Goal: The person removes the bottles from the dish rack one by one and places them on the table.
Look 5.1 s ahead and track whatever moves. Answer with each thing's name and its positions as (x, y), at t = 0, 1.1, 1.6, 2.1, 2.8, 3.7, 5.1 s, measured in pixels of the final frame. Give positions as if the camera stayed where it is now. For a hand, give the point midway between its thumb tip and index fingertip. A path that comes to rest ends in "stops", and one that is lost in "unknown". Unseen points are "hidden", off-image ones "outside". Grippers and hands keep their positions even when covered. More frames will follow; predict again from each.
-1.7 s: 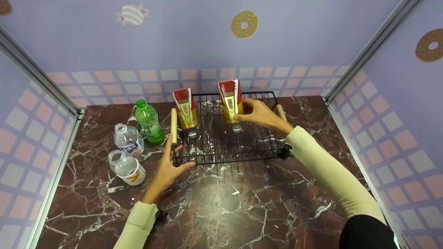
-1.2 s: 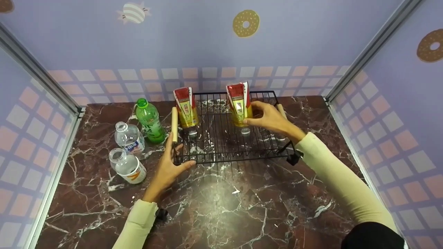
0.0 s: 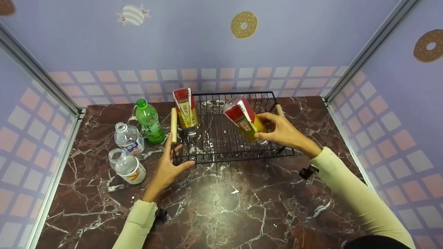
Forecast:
bottle with red and yellow label: (246, 120) (244, 136) (241, 140) (237, 145) (233, 152) (233, 158) (237, 173)
left hand: (180, 144) (180, 144) (190, 145) (206, 148) (223, 152) (226, 159) (233, 173)
right hand: (252, 124) (253, 129) (250, 133) (246, 138) (241, 146) (239, 146) (248, 127)

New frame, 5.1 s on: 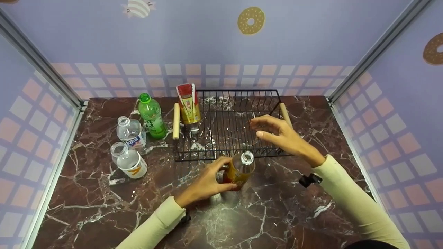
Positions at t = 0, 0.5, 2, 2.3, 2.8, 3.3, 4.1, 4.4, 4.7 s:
left hand: (235, 170) (237, 173) (230, 173) (221, 171) (212, 172) (198, 158) (187, 139) stops

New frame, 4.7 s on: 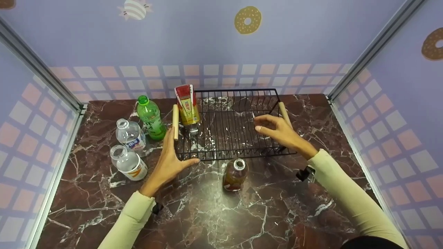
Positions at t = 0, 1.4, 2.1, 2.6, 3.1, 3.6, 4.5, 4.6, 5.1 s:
bottle with red and yellow label: (188, 107) (188, 107) (188, 107) (188, 107) (188, 107) (187, 108) (192, 104) (194, 103) (205, 100)
right hand: (253, 121) (230, 112) (216, 107) (205, 108) (199, 108) (190, 109) (190, 103) (192, 102) (203, 100)

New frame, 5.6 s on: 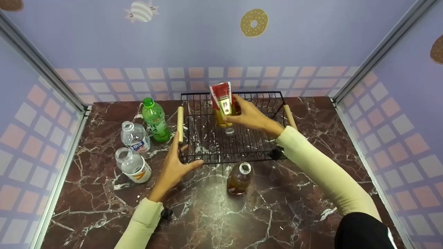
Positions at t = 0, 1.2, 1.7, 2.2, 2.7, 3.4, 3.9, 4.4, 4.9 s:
bottle with red and yellow label: (224, 108) (253, 117) (252, 119) (248, 123) (248, 127) (244, 129) (243, 132) (241, 135) (239, 137)
left hand: (187, 143) (187, 143) (187, 143) (188, 142) (187, 141) (204, 137) (217, 135) (226, 134) (230, 136)
right hand: (222, 105) (254, 116) (253, 120) (252, 122) (252, 123) (249, 125) (247, 127) (245, 131) (242, 132)

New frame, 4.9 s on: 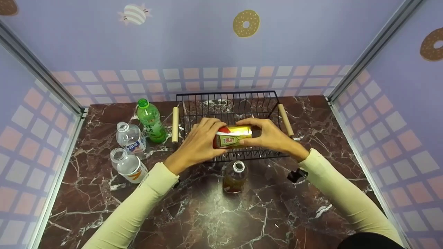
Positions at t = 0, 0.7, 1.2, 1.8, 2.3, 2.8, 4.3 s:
bottle with red and yellow label: (233, 136) (228, 138) (217, 139) (210, 141) (200, 150) (199, 162) (204, 181)
left hand: (224, 136) (223, 139) (211, 141) (204, 143) (198, 152) (199, 163) (204, 179)
right hand: (236, 131) (230, 132) (238, 122) (248, 118) (250, 120) (252, 121) (250, 127)

